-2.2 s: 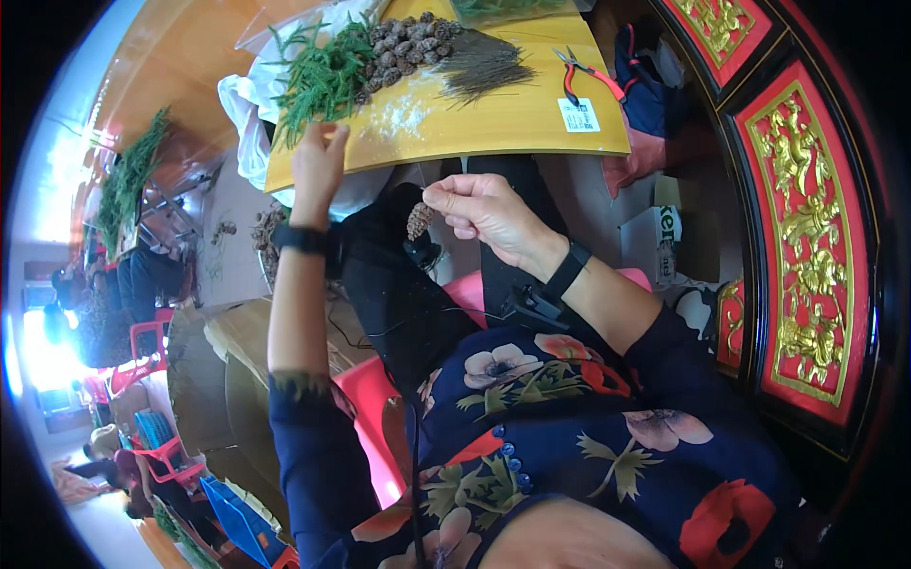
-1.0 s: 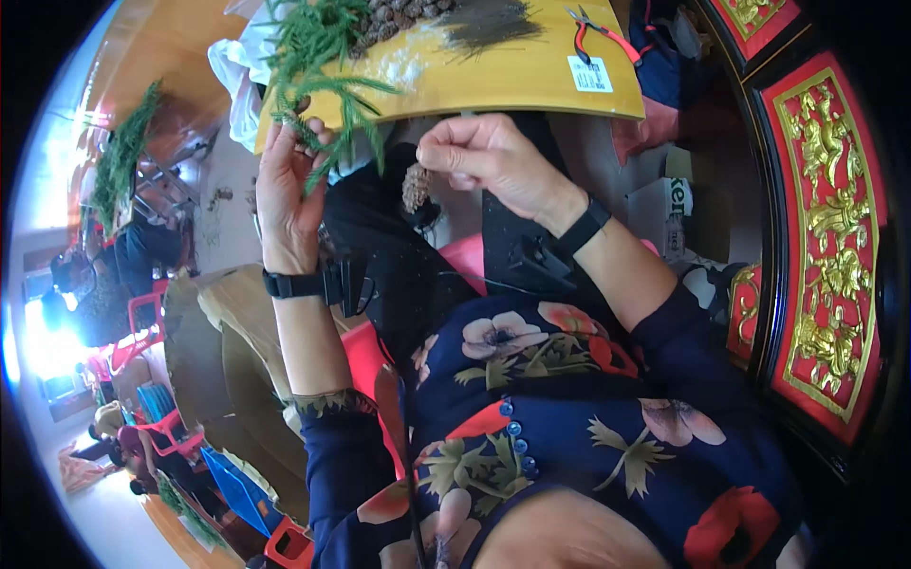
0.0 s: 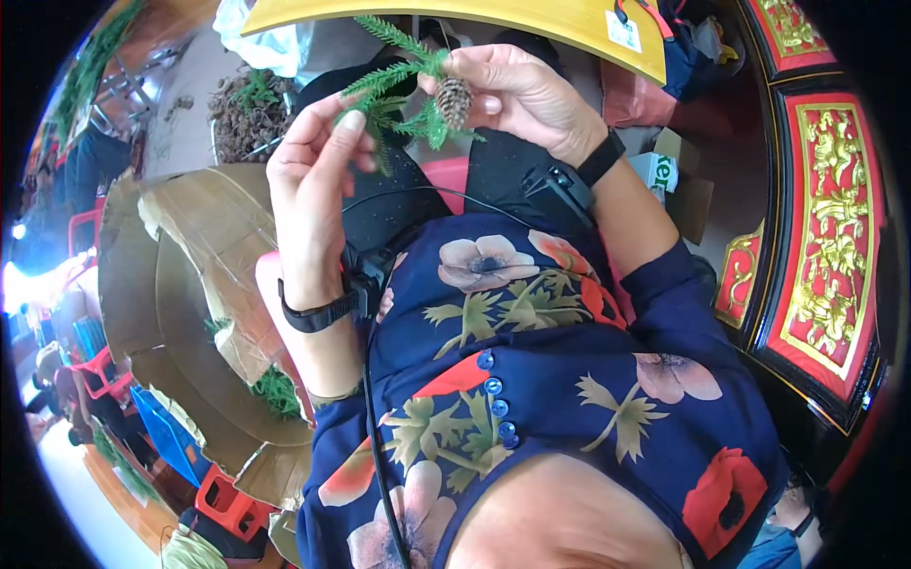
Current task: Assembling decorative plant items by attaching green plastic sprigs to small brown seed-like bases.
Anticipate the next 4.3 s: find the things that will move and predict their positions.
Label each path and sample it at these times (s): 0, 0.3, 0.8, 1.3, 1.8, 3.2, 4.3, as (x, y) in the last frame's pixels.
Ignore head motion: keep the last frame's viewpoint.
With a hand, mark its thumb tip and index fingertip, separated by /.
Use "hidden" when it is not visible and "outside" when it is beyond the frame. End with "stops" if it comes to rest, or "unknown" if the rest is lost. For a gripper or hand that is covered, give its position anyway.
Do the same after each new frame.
small brown pine cone: (453, 102) (445, 94) (430, 72) (418, 144) hidden hidden (406, 138)
green plastic sprig: (399, 92) (394, 99) (389, 116) (380, 103) (379, 103) (367, 109) (363, 140)
left hand: (356, 123)/(356, 101) (360, 116)/(355, 94) (352, 113)/(352, 111) (368, 114)/(359, 109) (355, 113)/(365, 105) (367, 118)/(364, 105) (379, 122)/(378, 116)
right hand: (456, 68)/(434, 81) (463, 59)/(437, 75) (444, 51)/(424, 55) (410, 113)/(418, 107) (406, 109)/(420, 106) (400, 120)/(393, 106) (409, 107)/(400, 97)

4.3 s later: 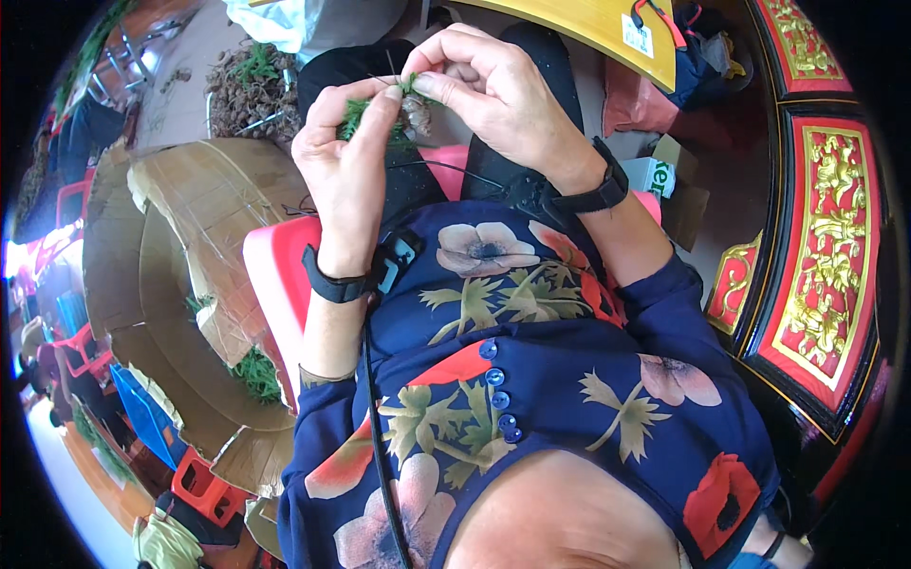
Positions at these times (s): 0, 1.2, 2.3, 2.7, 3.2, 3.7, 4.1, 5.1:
small brown pine cone: (417, 115) (405, 143) (395, 147) (380, 157) (387, 142) (378, 160) (385, 152) (402, 135)
green plastic sprig: (373, 114) (395, 126) (401, 127) (404, 141) (389, 125) (406, 144) (397, 119) (420, 119)
left hand: (391, 96)/(390, 90) (414, 120)/(413, 112) (401, 115)/(406, 111) (368, 104)/(377, 101) (383, 99)/(387, 95) (377, 109)/(382, 104) (382, 90)/(374, 96) (383, 94)/(389, 91)
right hand: (424, 84)/(416, 73) (406, 98)/(396, 83) (408, 99)/(405, 86) (409, 86)/(393, 65) (413, 84)/(404, 68) (421, 65)/(404, 56) (419, 59)/(430, 64) (625, 13)/(653, 20)

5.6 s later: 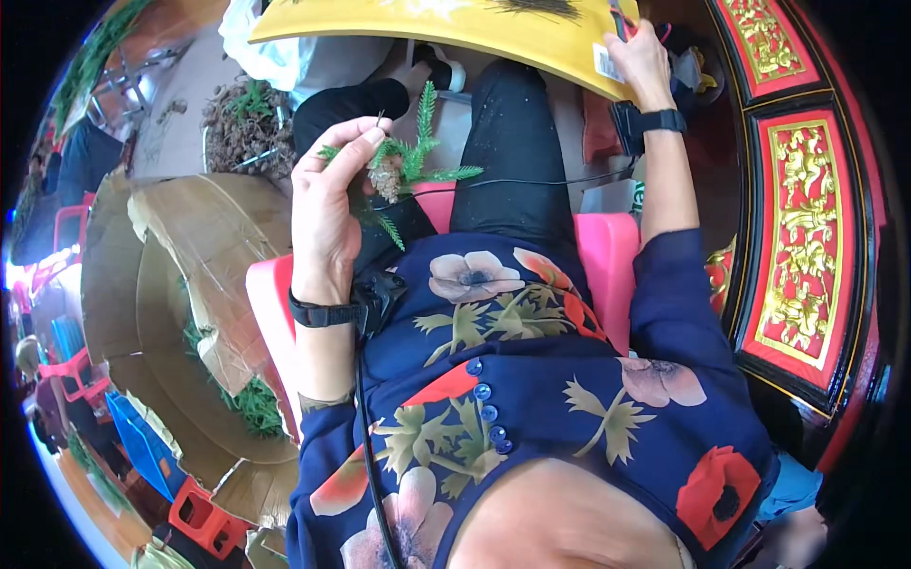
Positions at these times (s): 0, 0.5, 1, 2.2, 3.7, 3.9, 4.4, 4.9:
small brown pine cone: (386, 176) (373, 190) (373, 174) (368, 163) (333, 156) stops
green plastic sprig: (408, 164) (403, 176) (387, 156) (378, 149) (347, 140) (350, 139) (354, 140) (357, 144)
red-handled pliers: (622, 21) (427, 108) (423, 110) (398, 121) (373, 111) stops
left hand: (371, 130)/(376, 118) (354, 141)/(373, 125) (364, 133)/(367, 128) (347, 127)/(346, 120) (330, 132)/(317, 117) (330, 131)/(314, 116) (330, 132)/(307, 115) (323, 136)/(305, 115)
right hand: (615, 37)/(631, 25) (472, 124)/(438, 99) (469, 129)/(449, 107) (444, 144)/(441, 126) (413, 132)/(413, 120) (422, 135)/(411, 115) (425, 141)/(408, 129) (419, 135)/(411, 113)

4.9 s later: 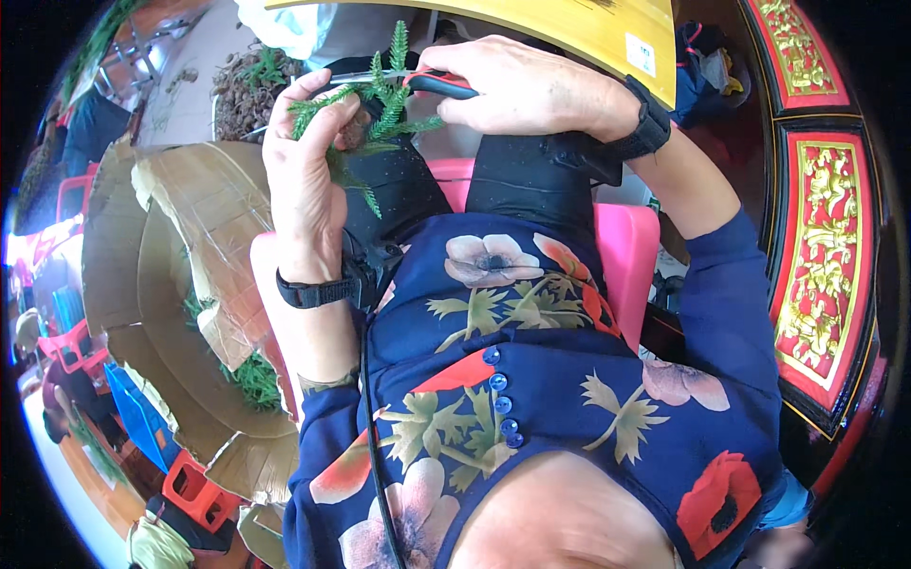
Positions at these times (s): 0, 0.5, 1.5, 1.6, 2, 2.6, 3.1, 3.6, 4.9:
small brown pine cone: (352, 129) (363, 125) (355, 117) (355, 116) (374, 115) (395, 29) hidden hidden hidden
green plastic sprig: (379, 112) (381, 110) (365, 97) (373, 108) (386, 110) (412, 39) hidden hidden hidden
red-handled pliers: (406, 78) (405, 74) (413, 66) (423, 56) (421, 76) (486, 17) outside (646, 23) (651, 29)
left hand: (343, 102)/(323, 79) (362, 104)/(362, 86) (349, 93)/(337, 86) (340, 93)/(339, 87) (357, 96)/(365, 91) (364, 102)/(343, 75) (384, 109)/(375, 85) (428, 80)/(417, 59) outside
right hand: (446, 108)/(437, 85) (447, 97)/(439, 72) (434, 106)/(437, 91) (445, 92)/(449, 78) (455, 108)/(455, 96) (476, 44)/(490, 42) outside (627, 25)/(657, 38) (600, 18)/(593, 16)

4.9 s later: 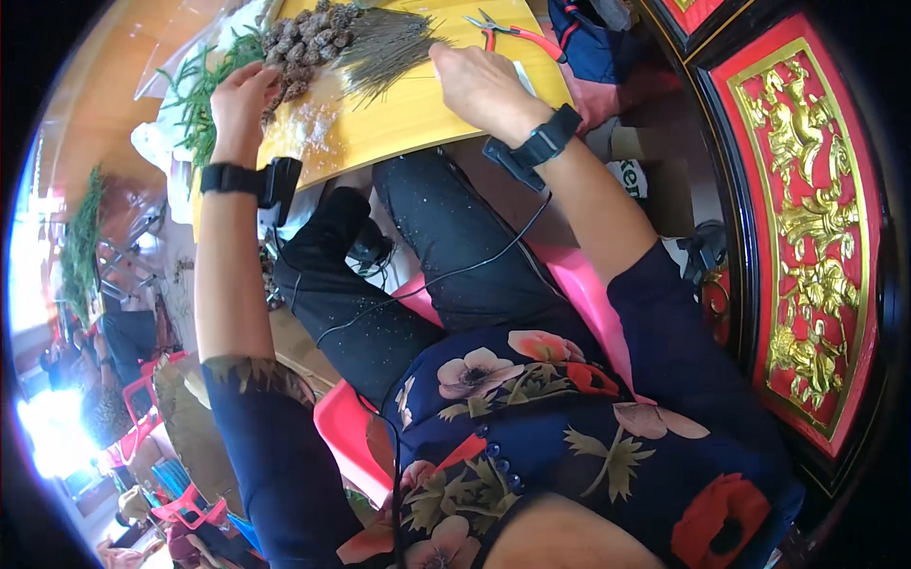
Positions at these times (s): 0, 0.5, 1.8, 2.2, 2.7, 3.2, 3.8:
small brown pine cone: hidden (267, 217) (293, 325) (314, 317) (312, 327) (309, 343) (309, 345)
thin metal wire: hidden (274, 149) (317, 322) (331, 317) (326, 334) stops
left hand: (272, 69)/(268, 69) (251, 245)/(260, 221) (295, 343)/(273, 317) (313, 336)/(288, 302) (288, 338)/(291, 317) (283, 353)/(290, 330) (287, 353)/(284, 336)
right hand: (448, 69)/(443, 69) (313, 169)/(308, 119) (346, 319)/(348, 317) (348, 314)/(352, 313) (341, 326)/(338, 323) (339, 323)/(332, 320) (343, 317)/(339, 313)

